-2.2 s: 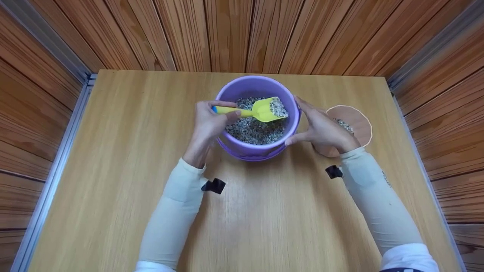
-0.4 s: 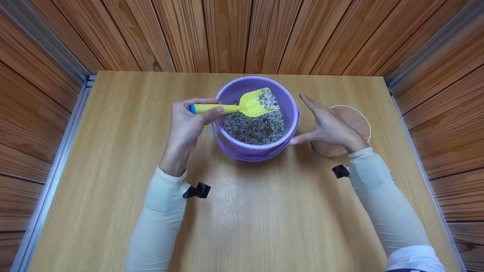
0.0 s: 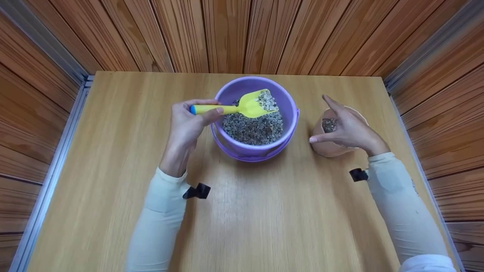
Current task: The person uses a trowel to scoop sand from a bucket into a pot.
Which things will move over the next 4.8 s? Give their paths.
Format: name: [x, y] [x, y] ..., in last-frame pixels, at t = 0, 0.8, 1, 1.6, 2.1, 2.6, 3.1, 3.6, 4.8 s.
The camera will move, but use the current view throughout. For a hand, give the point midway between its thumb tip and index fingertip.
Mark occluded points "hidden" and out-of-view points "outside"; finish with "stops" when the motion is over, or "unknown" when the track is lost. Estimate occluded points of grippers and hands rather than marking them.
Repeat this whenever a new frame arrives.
yellow plastic trowel with blue handle tip: [240, 108] [240, 108] [240, 108] [248, 108] [289, 112] [325, 116] [333, 117] [331, 117] [328, 114]
left hand: [223, 107] [223, 106] [223, 106] [232, 106] [274, 109] [313, 112] [328, 114] stops
right hand: [321, 117] [361, 128] [362, 130] unknown

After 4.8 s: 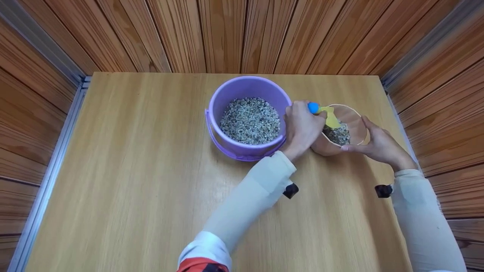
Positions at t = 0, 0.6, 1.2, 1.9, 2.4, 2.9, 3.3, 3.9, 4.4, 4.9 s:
yellow plastic trowel with blue handle tip: [325, 114] [320, 110] [280, 101] [237, 108] [235, 110] [234, 111] [236, 110] [235, 111] [231, 113] [236, 120]
left hand: [325, 114] [311, 104] [268, 97] [222, 105] [220, 108] [220, 107] [220, 107] [220, 108] [219, 110] [229, 113]

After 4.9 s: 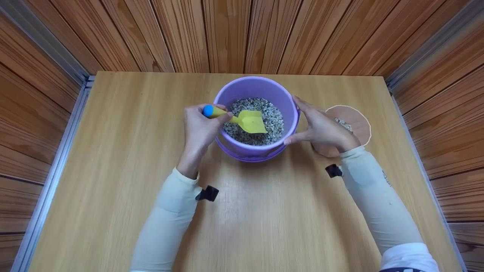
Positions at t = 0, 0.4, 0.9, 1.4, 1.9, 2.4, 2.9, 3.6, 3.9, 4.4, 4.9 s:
yellow plastic trowel with blue handle tip: [239, 120] [242, 121] [245, 121] [249, 120] [255, 117] [255, 119] [255, 119] [253, 113] [247, 110] [239, 109] [238, 109]
left hand: [232, 113] [237, 110] [240, 110] [244, 109] [247, 106] [248, 112] [249, 116] [239, 112] [233, 109] [224, 108] [224, 108]

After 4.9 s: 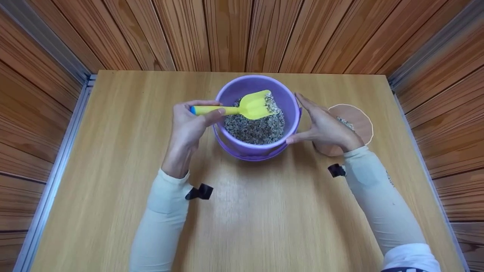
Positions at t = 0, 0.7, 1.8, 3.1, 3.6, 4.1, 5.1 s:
yellow plastic trowel with blue handle tip: [239, 109] [242, 109] [244, 111] [330, 114] [338, 121] [339, 124] [340, 126]
left hand: [225, 108] [227, 108] [229, 109] [320, 110] [333, 116] [335, 120] [336, 122]
right hand: [294, 116] [335, 116] [362, 130] stops

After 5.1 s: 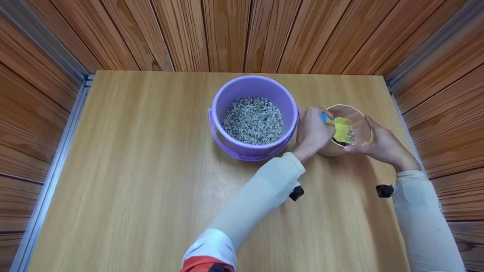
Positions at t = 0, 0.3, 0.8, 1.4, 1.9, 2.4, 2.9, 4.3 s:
yellow plastic trowel with blue handle tip: [338, 127] [334, 125] [333, 123] [326, 113] [305, 103] [266, 94] [242, 99] [240, 104]
left hand: [335, 123] [333, 121] [333, 119] [322, 108] [298, 100] [254, 94] [228, 99] [225, 103]

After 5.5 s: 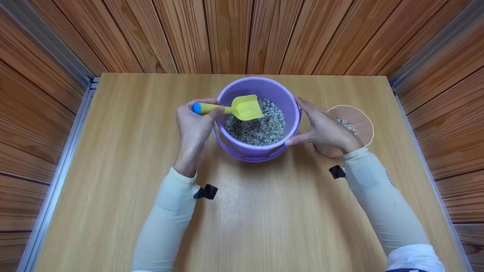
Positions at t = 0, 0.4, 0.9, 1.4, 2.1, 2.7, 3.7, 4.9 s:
yellow plastic trowel with blue handle tip: [233, 110] [233, 114] [232, 110] [226, 110] [227, 111] [225, 112] [231, 114] [251, 115]
left hand: [224, 106] [226, 105] [229, 103] [222, 102] [223, 102] [221, 100] [226, 102] [240, 105]

